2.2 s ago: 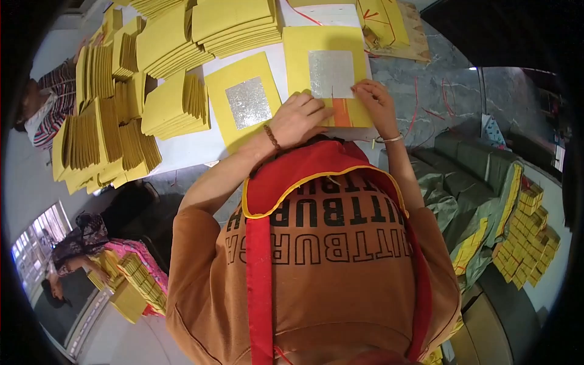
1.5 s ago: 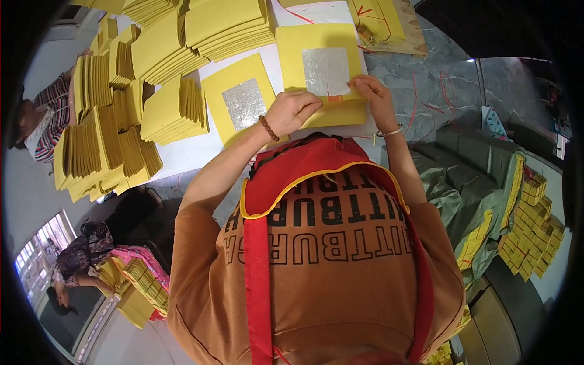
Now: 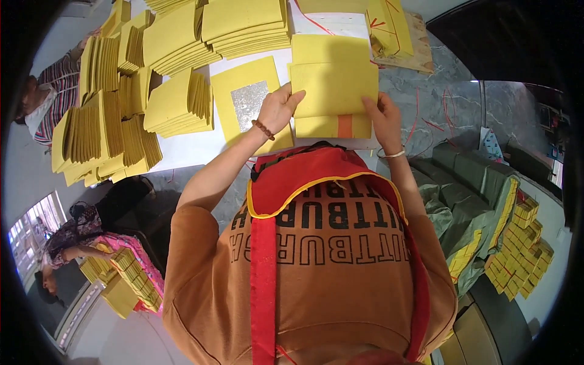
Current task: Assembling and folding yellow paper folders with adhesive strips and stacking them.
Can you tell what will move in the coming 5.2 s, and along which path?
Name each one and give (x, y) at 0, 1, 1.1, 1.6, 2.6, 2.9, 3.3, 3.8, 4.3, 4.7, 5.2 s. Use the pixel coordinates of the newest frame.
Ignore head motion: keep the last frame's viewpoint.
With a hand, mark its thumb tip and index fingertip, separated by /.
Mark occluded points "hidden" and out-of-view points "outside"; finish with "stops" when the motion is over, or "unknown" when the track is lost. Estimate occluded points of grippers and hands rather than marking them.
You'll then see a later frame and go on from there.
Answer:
yellow paper folder with silver square and orange strip: (334, 89) (334, 85) (331, 84) (331, 85) (181, 95) (183, 94) (182, 97) (166, 98) stops
left hand: (303, 93)/(292, 102) (330, 93)/(327, 69) (348, 120)/(353, 87) (332, 113)/(339, 80) (165, 117)/(172, 92) (167, 117)/(172, 93) (176, 125)/(177, 99) (219, 109)/(220, 84) (320, 136)/(329, 116) (323, 116)/(321, 114) (319, 109)/(318, 108)
right hand: (364, 98)/(364, 96) (361, 84)/(365, 87) (360, 84)/(366, 87) (339, 108)/(347, 84) (377, 90)/(373, 81) (376, 93)/(373, 85) (375, 96)/(372, 88) (368, 104)/(370, 92) (369, 97)/(359, 98) (378, 96)/(361, 99) (377, 93)/(362, 95)

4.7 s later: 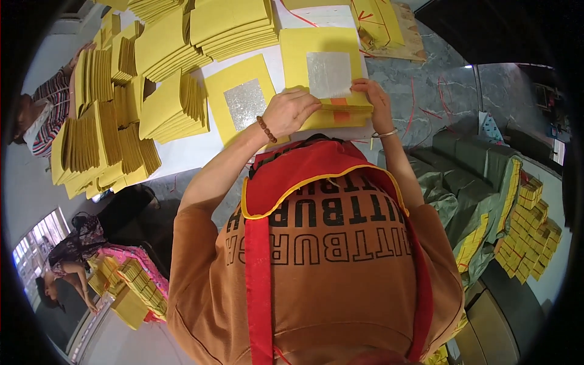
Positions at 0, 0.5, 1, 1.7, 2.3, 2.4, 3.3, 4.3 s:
yellow paper folder with silver square and orange strip: (324, 73) (323, 72) (323, 71) (325, 86) (323, 82) (323, 82) (324, 82) (173, 79)
left hand: (317, 108)/(315, 106) (313, 102)/(311, 101) (309, 97)/(308, 98) (294, 115)/(299, 106) (294, 89)/(289, 100) (294, 88)/(288, 97) (330, 110)/(325, 76) (164, 108)/(163, 78)
right hand: (371, 84)/(354, 89) (370, 81)/(355, 85) (365, 91)/(357, 88) (362, 112)/(359, 101) (352, 82)/(361, 71) (351, 83)/(360, 71) (332, 101)/(336, 79) (324, 77)/(319, 69)

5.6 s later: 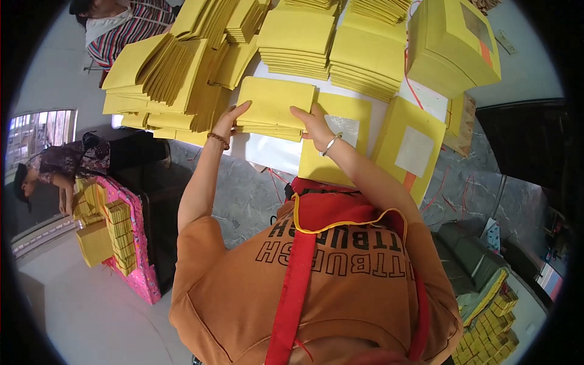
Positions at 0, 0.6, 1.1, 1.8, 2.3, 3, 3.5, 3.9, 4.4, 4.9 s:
stack of folded yellow paper folders: (276, 108) (276, 106) (310, 116) (301, 117) (315, 103) (368, 143) (375, 170) (369, 164) (362, 163) (377, 131)
left hand: (247, 105)/(248, 110) (249, 116)/(248, 100) (291, 136)/(290, 111) (295, 133)/(297, 110) (284, 111)/(276, 74) (326, 66)/(343, 59) (373, 123)/(391, 107) (387, 114)/(389, 108) (376, 105)/(381, 114) (333, 99)/(333, 87)
right hand: (290, 107)/(295, 103) (298, 119)/(314, 95) (327, 149)/(352, 96) (308, 143)/(294, 85) (330, 106)/(328, 71) unknown

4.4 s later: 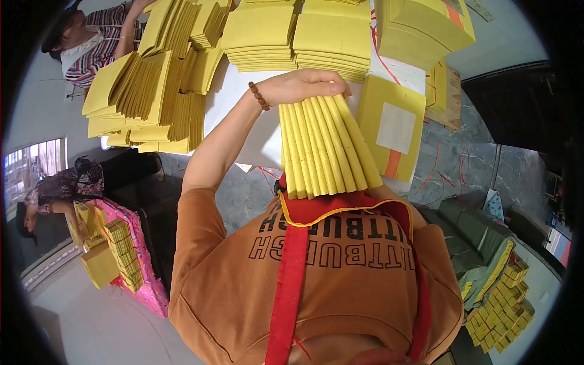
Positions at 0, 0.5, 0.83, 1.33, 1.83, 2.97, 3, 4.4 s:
stack of folded yellow paper folders: (327, 144) (343, 111) (349, 106) (317, 114) (325, 100) (375, 116) (375, 117) (368, 118)
left hand: (340, 85)/(349, 94) (296, 87)/(300, 76) (330, 141)/(300, 74) (306, 142)/(300, 105) (309, 125)/(295, 82) (358, 108)/(351, 75) (358, 108)/(351, 75) (350, 115)/(354, 79)

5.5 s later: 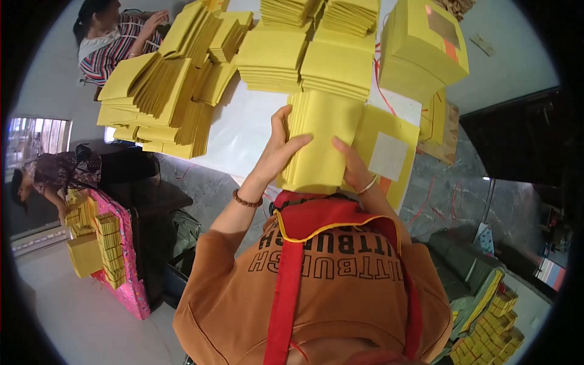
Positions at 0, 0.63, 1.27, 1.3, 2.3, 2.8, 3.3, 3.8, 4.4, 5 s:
stack of folded yellow paper folders: (322, 141) (280, 86) (270, 37) (269, 38) (270, 30) (267, 34) stops
left hand: (311, 134)/(294, 111) (261, 73)/(266, 64) (256, 23)/(265, 28) (256, 24)/(265, 28) (250, 21)/(240, 6) (340, 158)/(348, 144) (353, 161)/(348, 146) (354, 159)/(353, 144) (358, 195)/(371, 186) (369, 181)/(368, 178)
right hand: (333, 139)/(323, 130) (325, 98)/(317, 83) (281, 57)/(295, 52) (280, 57)/(294, 52) (314, 73)/(314, 59) (427, 148)/(425, 138) (403, 170)/(407, 159) (402, 168)/(402, 156) (396, 178)/(390, 173) (412, 175)/(391, 178)

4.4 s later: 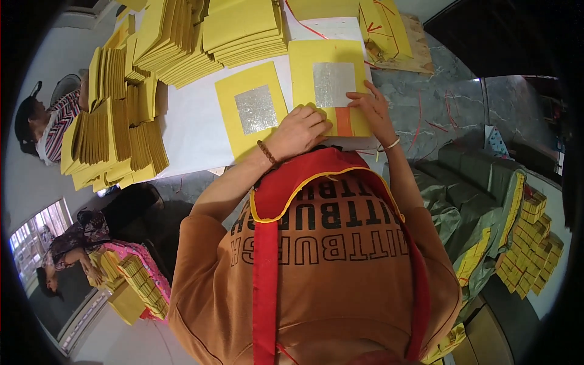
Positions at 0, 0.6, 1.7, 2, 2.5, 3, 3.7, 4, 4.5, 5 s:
left hand: (321, 138)/(331, 123) (324, 119)/(323, 116) (317, 101)/(319, 105) (318, 108)/(319, 111) (319, 107)/(320, 110) (317, 113)/(321, 114) (305, 106)/(319, 98) (293, 110)/(317, 92) (304, 122)/(303, 115) (303, 99)/(300, 101)
right hand: (358, 104)/(351, 101) (373, 94)/(354, 106) (355, 109)/(352, 92) (355, 112)/(351, 95) (356, 113)/(350, 94) (358, 116)/(349, 97) (358, 115)/(352, 105) (359, 110)/(356, 104) (359, 125)/(354, 120) (351, 102)/(358, 84)

